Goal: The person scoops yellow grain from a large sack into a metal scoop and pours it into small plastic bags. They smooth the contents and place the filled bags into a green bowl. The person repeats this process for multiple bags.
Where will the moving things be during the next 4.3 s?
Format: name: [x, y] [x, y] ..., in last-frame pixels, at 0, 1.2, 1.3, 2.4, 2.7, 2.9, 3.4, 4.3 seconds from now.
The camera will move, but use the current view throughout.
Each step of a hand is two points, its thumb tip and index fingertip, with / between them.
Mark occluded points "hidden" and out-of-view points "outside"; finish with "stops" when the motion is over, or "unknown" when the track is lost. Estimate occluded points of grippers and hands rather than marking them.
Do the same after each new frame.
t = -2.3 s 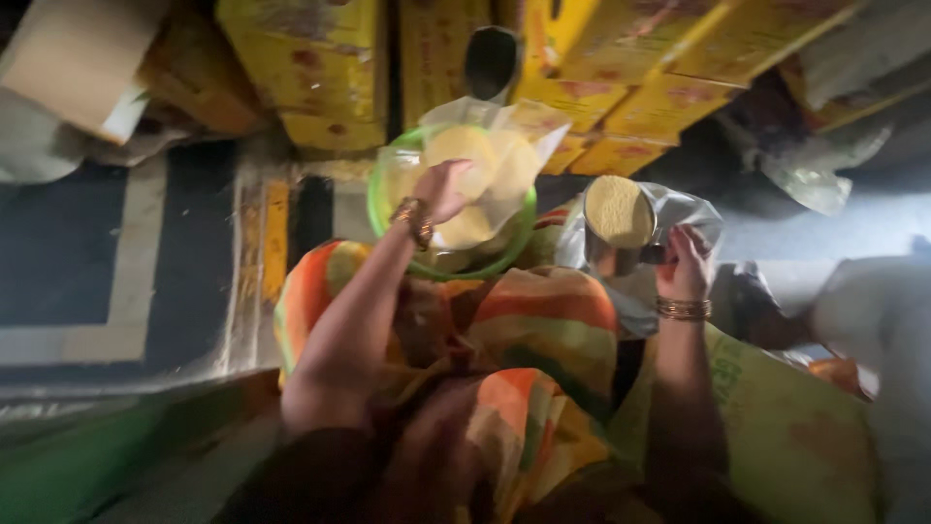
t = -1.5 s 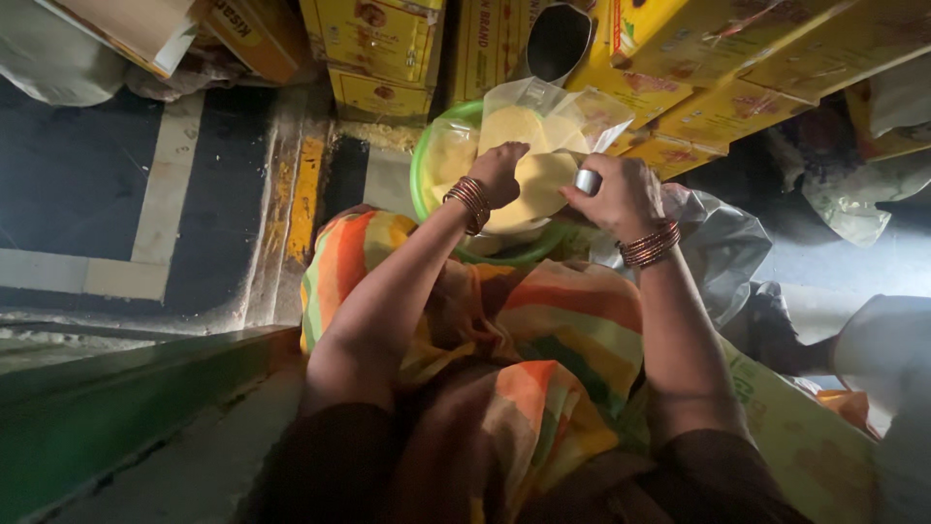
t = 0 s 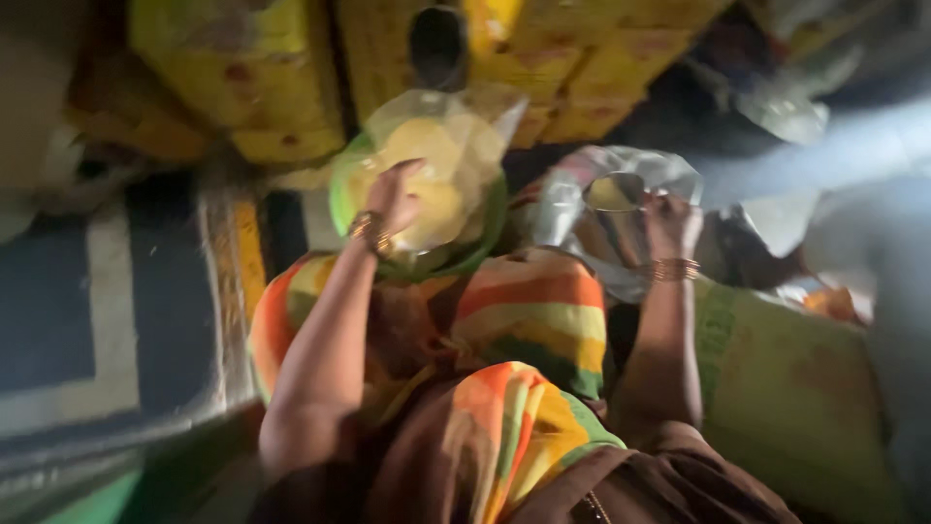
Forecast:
steel measuring mug: [617, 207] [637, 229] [657, 243] [576, 194] [510, 194] [501, 190] [497, 181] [504, 176]
left hand: [409, 196]/[421, 159] [418, 188]/[433, 164] [418, 190]/[431, 166] [417, 189]/[434, 168] [412, 194]/[428, 171] [407, 195]/[425, 172] [416, 189]/[426, 167] [414, 194]/[397, 170]
right hand: [651, 195]/[651, 200] [661, 223]/[679, 226] [661, 227]/[680, 233] [600, 209]/[616, 207] [555, 189]/[553, 186] [543, 187]/[537, 190] [505, 199]/[506, 183] [450, 228]/[449, 218]

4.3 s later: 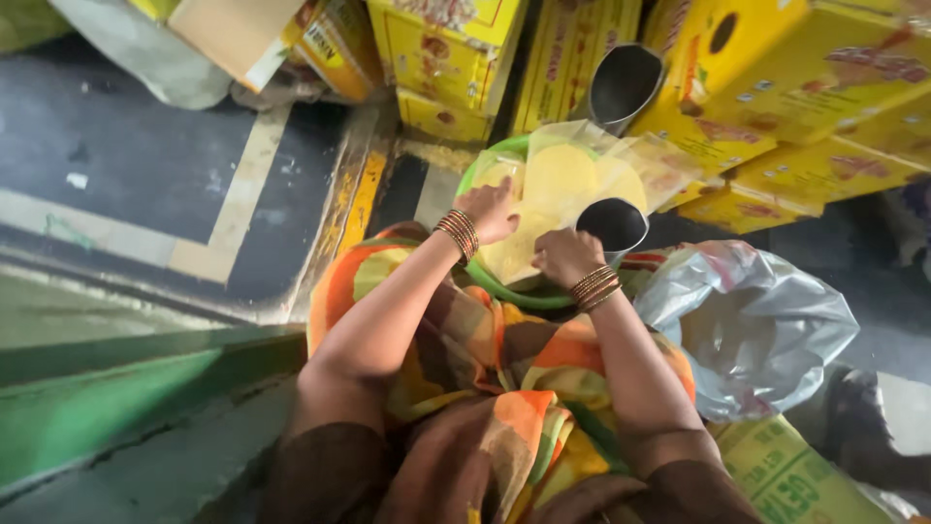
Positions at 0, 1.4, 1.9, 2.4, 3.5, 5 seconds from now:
steel measuring mug: [610, 233] [553, 258] stops
small clear bag of yellow grain: [519, 245] [511, 220] [515, 220] [512, 232] [495, 214] [502, 233]
left hand: [515, 217]/[507, 189] [478, 180]/[476, 178] [487, 173]/[478, 168] [497, 233]/[509, 209] [493, 231]/[490, 228] [523, 158]/[504, 164]
right hand: [535, 262]/[538, 252] [512, 256]/[516, 257] [516, 253]/[522, 257] [519, 235]/[528, 235] [522, 242]/[524, 228] [617, 202]/[646, 159]

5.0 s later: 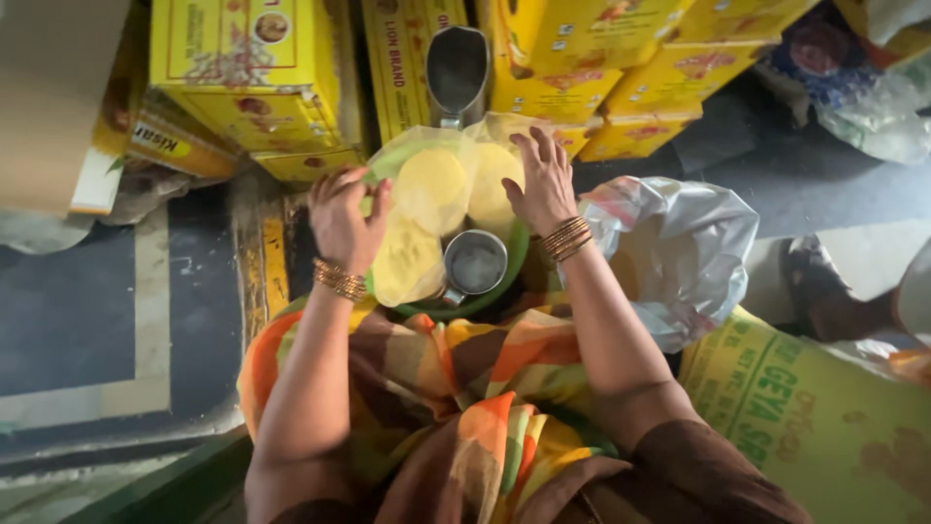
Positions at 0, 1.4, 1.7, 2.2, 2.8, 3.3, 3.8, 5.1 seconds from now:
small clear bag of yellow grain: [431, 183] [431, 183] [431, 178] [425, 177] [422, 167] [425, 166] [440, 179] [427, 190]
left hand: [389, 181]/[375, 192] [451, 213]/[451, 189] [429, 212]/[427, 210] [424, 217]/[428, 212] [431, 220]/[436, 208] [431, 224]/[437, 206] [404, 209]/[406, 199] [443, 258]/[436, 244]
right hand: [506, 185]/[515, 135] [491, 201]/[487, 188] [494, 202]/[494, 199] [499, 202]/[497, 202] [482, 228]/[490, 228] [469, 240]/[476, 224] [463, 214]/[471, 209] [452, 263]/[443, 245]

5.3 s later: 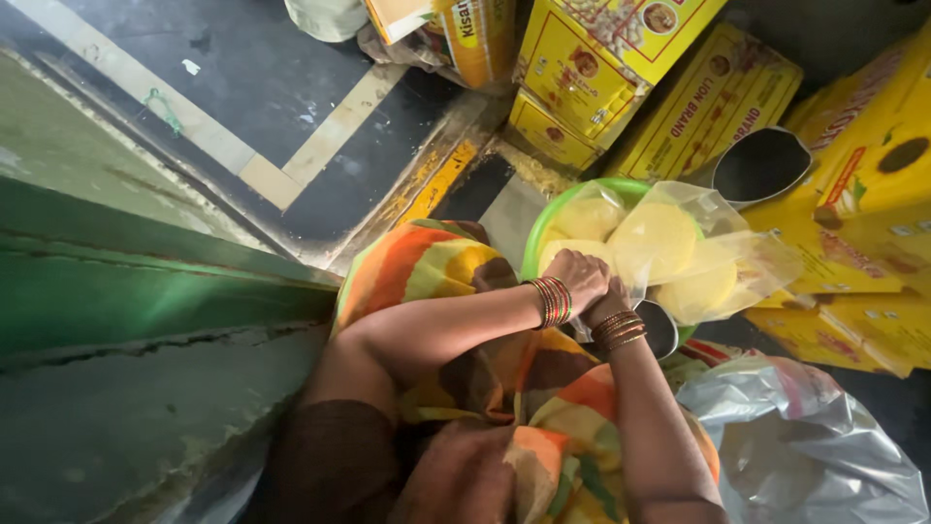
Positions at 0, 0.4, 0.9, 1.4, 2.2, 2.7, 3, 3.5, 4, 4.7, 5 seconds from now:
left hand: [583, 287]/[591, 265] [582, 294]/[589, 274] [647, 285]/[676, 257] [664, 277]/[660, 207] [636, 267]/[658, 265] [637, 269]/[664, 273] [642, 279]/[664, 275] [573, 309]/[578, 358] [576, 318]/[630, 321] [614, 246]/[635, 189] [598, 200]/[611, 157]
right hand: [570, 300]/[575, 281] [569, 303]/[575, 277] [608, 260]/[618, 235] [647, 243]/[644, 208] [580, 270]/[620, 213] [572, 268]/[633, 225] [570, 277]/[619, 223] [595, 358]/[575, 309] [590, 350]/[564, 300] [643, 256]/[671, 218] [678, 265]/[706, 233]

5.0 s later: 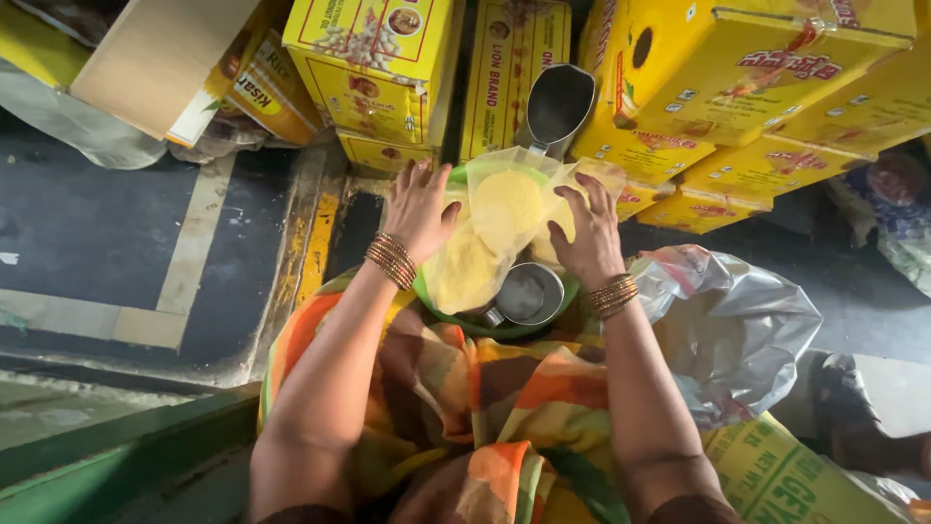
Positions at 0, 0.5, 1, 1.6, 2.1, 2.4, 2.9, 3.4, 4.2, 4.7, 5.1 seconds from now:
small clear bag of yellow grain: [508, 205] [503, 210] [502, 224] [504, 215] [498, 216] [500, 207] [504, 209] [506, 213] [493, 213] [498, 209] [504, 211]
left hand: [456, 206]/[446, 164] [471, 240]/[493, 183] [465, 223]/[465, 219] [480, 240]/[493, 220] [480, 234]/[486, 231] [478, 232]/[482, 233] [474, 236]/[479, 233] [468, 237]/[478, 232] [469, 234]/[482, 227] [473, 221]/[479, 225] [484, 207]/[485, 204]
right hand: [550, 229]/[557, 191] [533, 245]/[523, 242] [525, 277]/[521, 281] [594, 234]/[577, 205] [575, 231]/[567, 229] [601, 217]/[591, 217] [560, 253]/[561, 249] [575, 197]/[566, 195] [551, 227]/[550, 219] [534, 260]/[551, 258] [525, 268]/[529, 265]

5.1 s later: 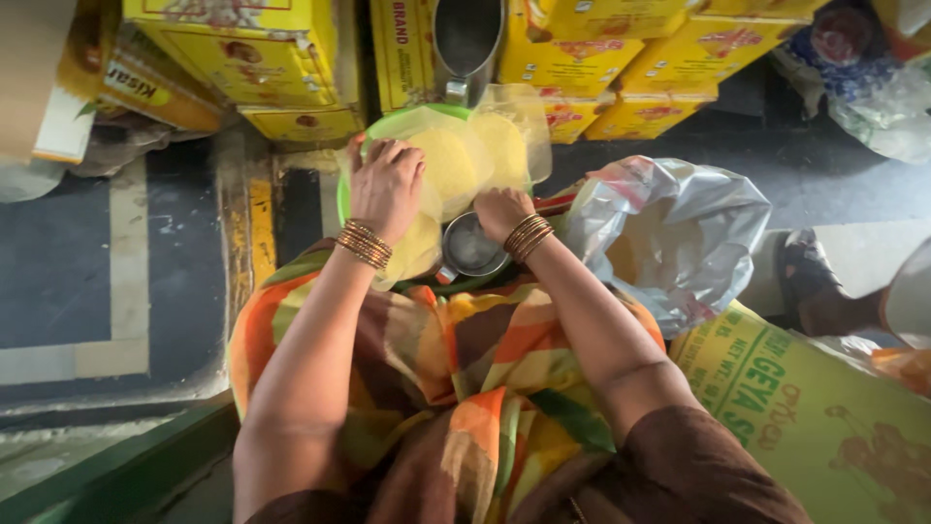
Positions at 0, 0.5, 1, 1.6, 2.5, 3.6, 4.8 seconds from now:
steel measuring mug: [474, 246] [511, 223] [533, 196] [470, 150] [433, 132] [443, 125] [505, 223]
small clear bag of yellow grain: [502, 150] [482, 197] stops
left hand: [420, 164]/[422, 161] [424, 156]/[425, 149] [311, 118]/[380, 75] [388, 174]/[399, 116] [337, 151]/[368, 129] [361, 143]/[378, 128] [364, 133]/[420, 87]
right hand: [485, 221]/[489, 217] [532, 187]/[529, 177] [582, 136]/[583, 147] [563, 107]/[525, 121] [636, 90]/[565, 59] [636, 98]/[578, 53] [530, 194]/[523, 171]

